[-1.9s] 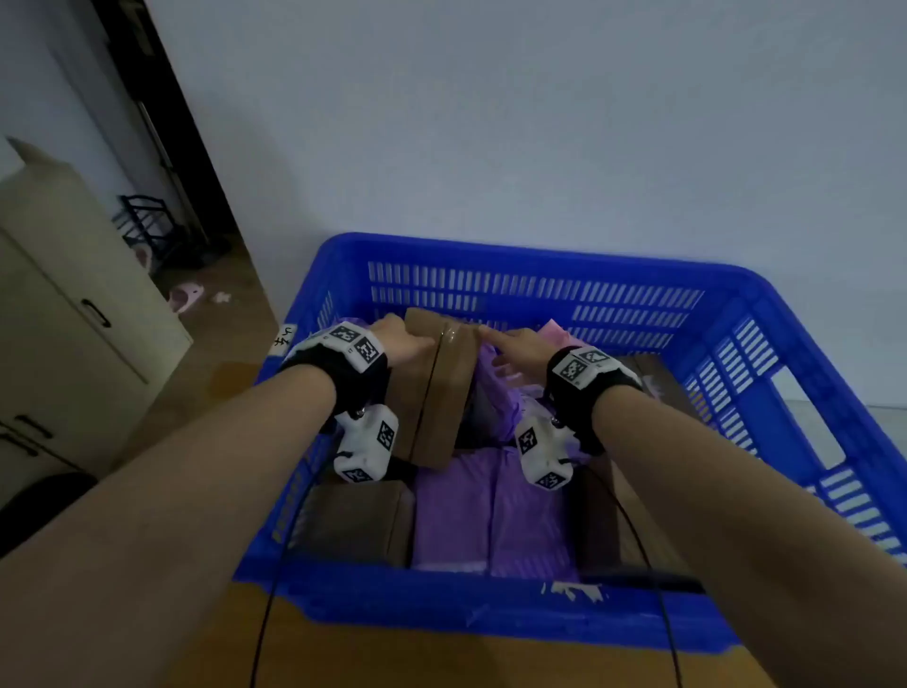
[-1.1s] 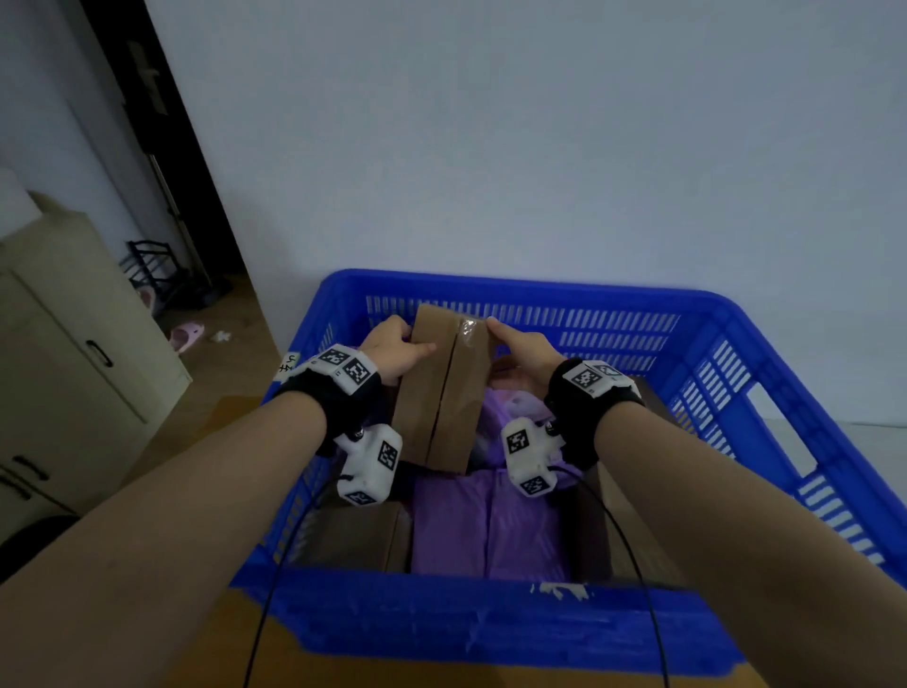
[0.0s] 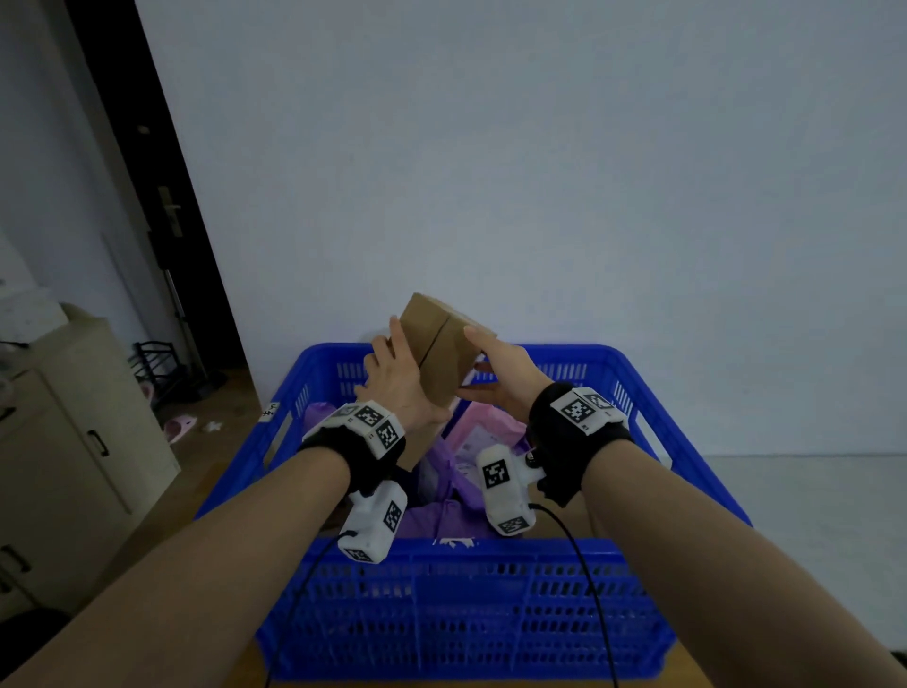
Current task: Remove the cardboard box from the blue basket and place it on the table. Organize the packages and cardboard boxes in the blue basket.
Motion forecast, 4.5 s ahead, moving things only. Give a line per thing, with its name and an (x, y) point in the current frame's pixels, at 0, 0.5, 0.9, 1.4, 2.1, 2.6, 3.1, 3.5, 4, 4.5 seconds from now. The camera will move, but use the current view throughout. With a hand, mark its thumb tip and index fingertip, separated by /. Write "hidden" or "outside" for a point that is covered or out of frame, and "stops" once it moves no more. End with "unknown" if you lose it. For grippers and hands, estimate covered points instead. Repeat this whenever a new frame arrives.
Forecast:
flat cardboard box with torn label: (437, 362) (438, 361) (456, 311) (608, 303) (835, 388) (827, 475) (807, 519) (805, 530) (804, 518) (804, 518)
left hand: (455, 416)/(393, 318) (425, 370)/(383, 307) (420, 314)/(410, 284) (565, 298)/(561, 280) (792, 377)/(782, 360) (783, 461)/(782, 460) (767, 510)/(769, 505) (777, 521)/(760, 513) (851, 477)/(836, 482) (857, 365)/(842, 365)
right hand: (462, 330)/(461, 344) (479, 363)/(504, 337) (484, 322)/(495, 287) (634, 331)/(659, 289) (898, 417)/(894, 384) (885, 512)/(875, 481) (856, 556)/(844, 523) (845, 553)/(845, 532) outside outside

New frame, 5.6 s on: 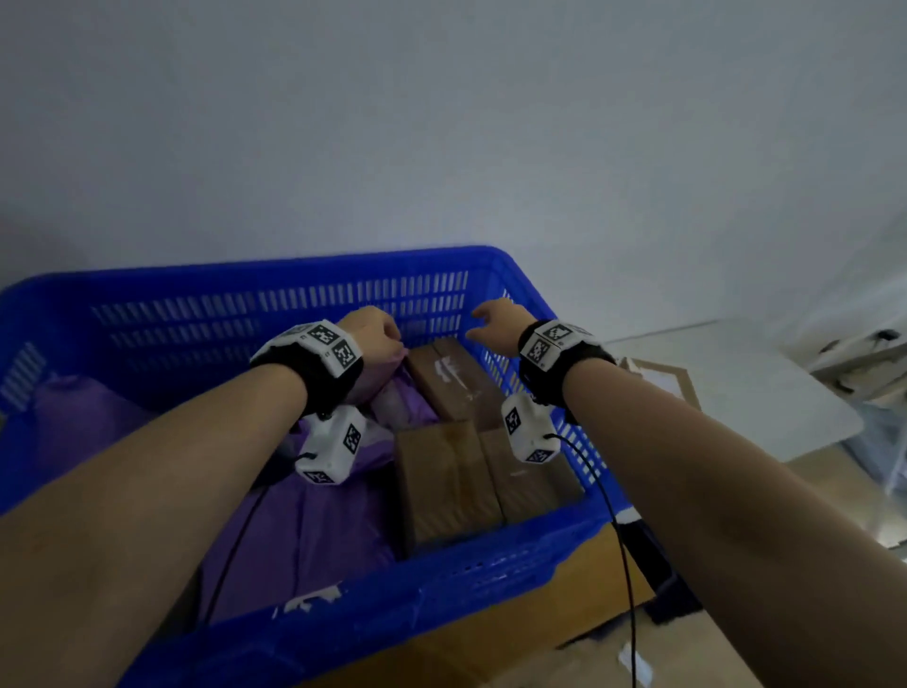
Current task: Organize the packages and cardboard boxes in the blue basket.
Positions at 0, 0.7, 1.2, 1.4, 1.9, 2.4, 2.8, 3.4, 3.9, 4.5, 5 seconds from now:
taped cardboard box with white label: (453, 380) (443, 375) (439, 374) (440, 370) (447, 337) (431, 310) (411, 311) (407, 252) (366, 258) (348, 307) (393, 298)
left hand: (406, 343)/(400, 347) (405, 381)/(408, 372) (405, 382)/(403, 359) (401, 384)/(403, 363) (402, 345)/(399, 336) (391, 309)/(373, 310) (341, 314)/(359, 280) (352, 292)/(335, 240) (339, 293)/(297, 243) (331, 329)/(292, 240) (374, 306)/(342, 199)
right hand: (470, 332)/(477, 316) (446, 366)/(460, 348) (424, 388)/(456, 333) (428, 377)/(460, 328) (441, 316)/(483, 282) (448, 285)/(452, 290) (460, 262)/(458, 278) (463, 274)/(439, 283) (417, 276)/(405, 277) (386, 284)/(408, 185) (416, 328)/(407, 247)

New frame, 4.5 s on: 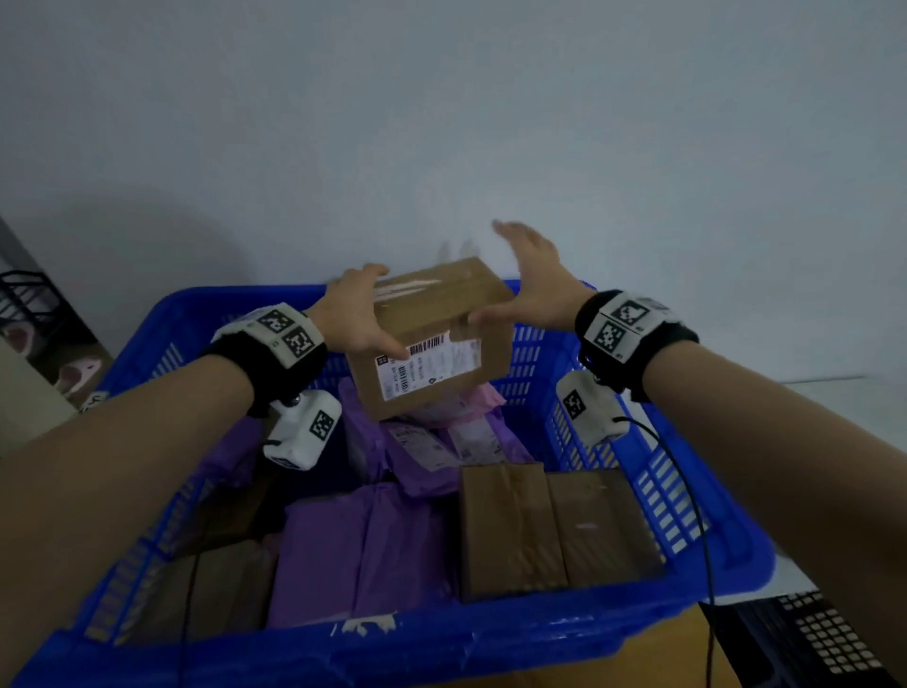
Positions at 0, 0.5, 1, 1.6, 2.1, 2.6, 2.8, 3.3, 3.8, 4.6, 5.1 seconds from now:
taped cardboard box with white label: (429, 336) (476, 330) (516, 359) (524, 384) (521, 398) (514, 396) (515, 400) (517, 404) (516, 432) stops
pink mailer bag: (461, 406) (461, 406) (461, 406) (461, 406) (461, 406) (461, 406) (461, 406) (461, 406) (433, 377) (434, 343) (432, 291)
purple mailer bag with white label: (422, 454) (422, 454) (422, 454) (422, 454) (422, 454) (422, 454) (439, 459) (442, 459) (422, 445) stops
left hand: (411, 354)/(385, 268) (454, 336)/(433, 232) (485, 366)/(473, 372) (488, 404)/(494, 402) (478, 419)/(491, 414) (457, 430)/(470, 430) (456, 456)/(445, 464) (447, 447)/(443, 446) (430, 423)/(434, 421) (387, 355)/(365, 333) (416, 333)/(385, 325)
right hand: (467, 316)/(497, 220) (493, 361)/(491, 278) (543, 386)/(564, 328) (547, 387)/(554, 381) (531, 404)/(548, 401) (496, 393)/(504, 370) (499, 396)/(504, 380) (488, 401)/(496, 387) (473, 371)/(477, 383) (488, 306)/(475, 314) (506, 301)/(506, 296)

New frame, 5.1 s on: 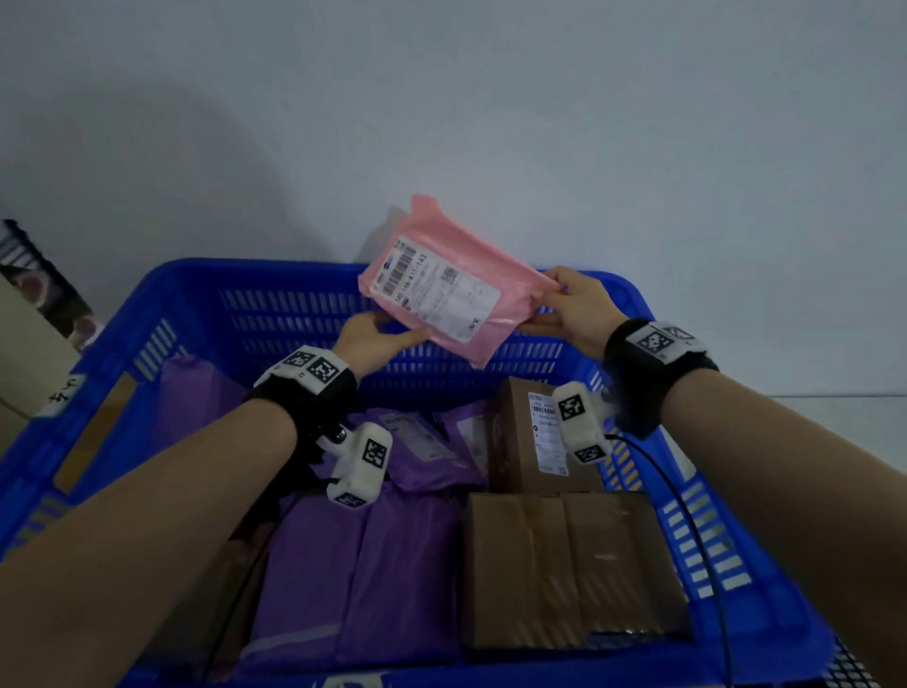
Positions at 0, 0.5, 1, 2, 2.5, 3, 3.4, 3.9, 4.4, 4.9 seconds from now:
pink mailer bag: (451, 284) (481, 290) (538, 374) (544, 426) stops
small purple mailer bag: (468, 437) (468, 437) (468, 437) (468, 437) (468, 437) (467, 442) (468, 457) (457, 444) (443, 410) (452, 372)
purple mailer bag with white label: (422, 448) (422, 448) (422, 448) (422, 448) (412, 438) (401, 436) (389, 431) (385, 430) (387, 433) (392, 424)
left hand: (429, 327)/(396, 313) (460, 322)/(452, 304) (502, 385)/(506, 379) (434, 415)/(433, 411) (435, 482)/(450, 451) (418, 481)/(435, 452) (391, 477)/(409, 455) (401, 460)/(402, 449) (425, 430)/(409, 416) (435, 361)/(430, 388)
right hand: (533, 298)/(534, 293) (543, 321)/(545, 296) (582, 383)/(579, 333) (495, 396)/(494, 368) (451, 427)/(435, 412) (441, 428)/(438, 423) (446, 440)/(444, 432) (444, 425)/(440, 426) (442, 373)/(437, 368) (471, 317)/(475, 310)

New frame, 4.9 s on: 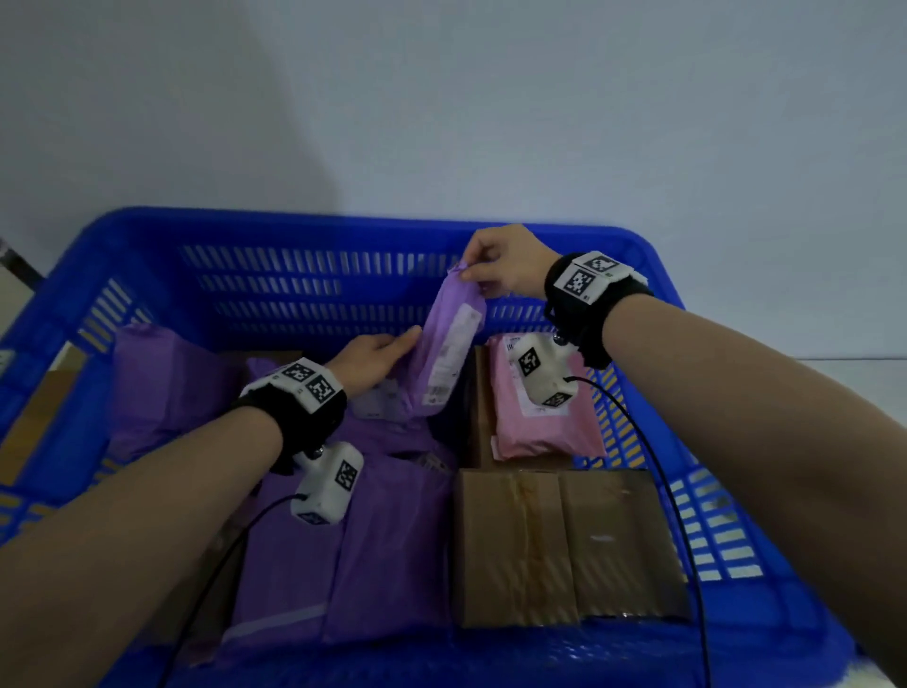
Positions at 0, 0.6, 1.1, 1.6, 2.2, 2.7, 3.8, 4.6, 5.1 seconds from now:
small purple mailer bag: (445, 343) (457, 293) (483, 311) (544, 372) (539, 383) (541, 385) (551, 364) stops
purple mailer bag with white label: (380, 409) (380, 409) (380, 409) (380, 409) (380, 409) (380, 409) (365, 401) (374, 396) (366, 364)
left hand: (425, 329)/(420, 357) (415, 330)/(408, 303) (443, 300)/(443, 279) (493, 378)/(510, 351) (486, 417)/(505, 408) (492, 406)/(512, 393) (323, 397)/(329, 389) (337, 415)/(339, 410) (322, 328)/(321, 298)
right hand: (466, 279)/(472, 271) (544, 255)/(559, 254) (517, 313)/(519, 291) (563, 365)/(585, 348) (533, 387)/(561, 346) (534, 393)/(562, 348) (392, 395)/(416, 387) (406, 403)/(420, 397) (417, 364)/(420, 358)

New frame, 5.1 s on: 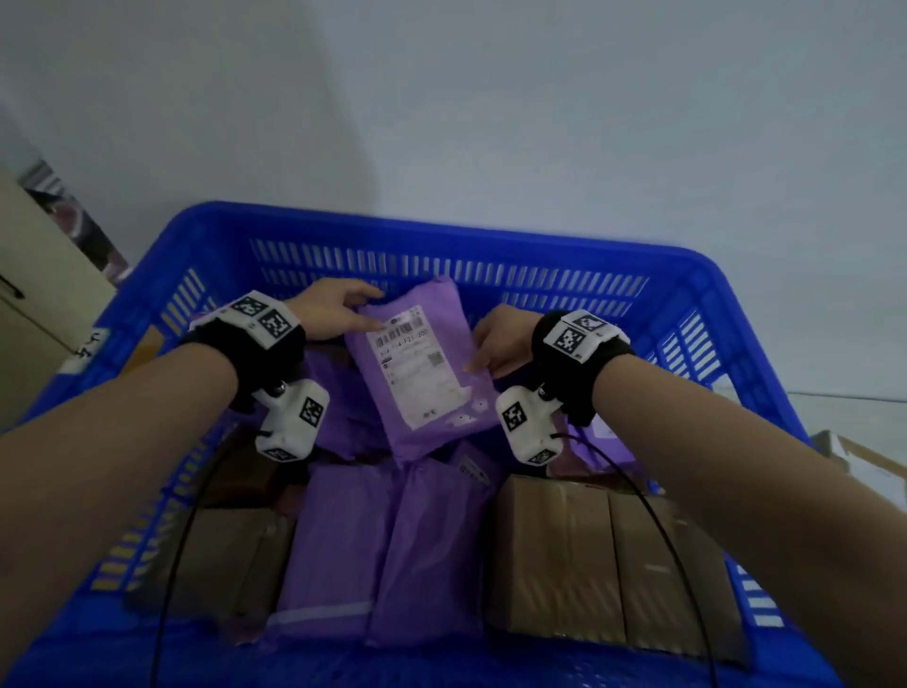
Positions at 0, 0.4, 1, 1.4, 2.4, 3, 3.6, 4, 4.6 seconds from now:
purple mailer bag with white label: (421, 367) (439, 354) (438, 322) (462, 373) (455, 381) (454, 383) (394, 403) stops
purple mailer bag: (340, 411) (340, 411) (340, 411) (340, 411) (340, 411) (383, 401) (331, 402) (324, 388) (367, 356)
left hand: (379, 328)/(379, 299) (389, 324)/(396, 284) (371, 319)/(372, 291) (405, 365)/(401, 357) (421, 392)/(430, 383) (415, 374)/(419, 361) (301, 379)/(311, 382) (317, 357)/(328, 395) (324, 353)/(328, 356)
right hand: (468, 371)/(470, 365) (479, 320)/(474, 312) (513, 320)/(534, 258) (496, 389)/(519, 358) (469, 412)/(480, 388) (451, 389)/(467, 377) (319, 408)/(349, 372) (307, 416)/(345, 383) (416, 343)/(429, 340)

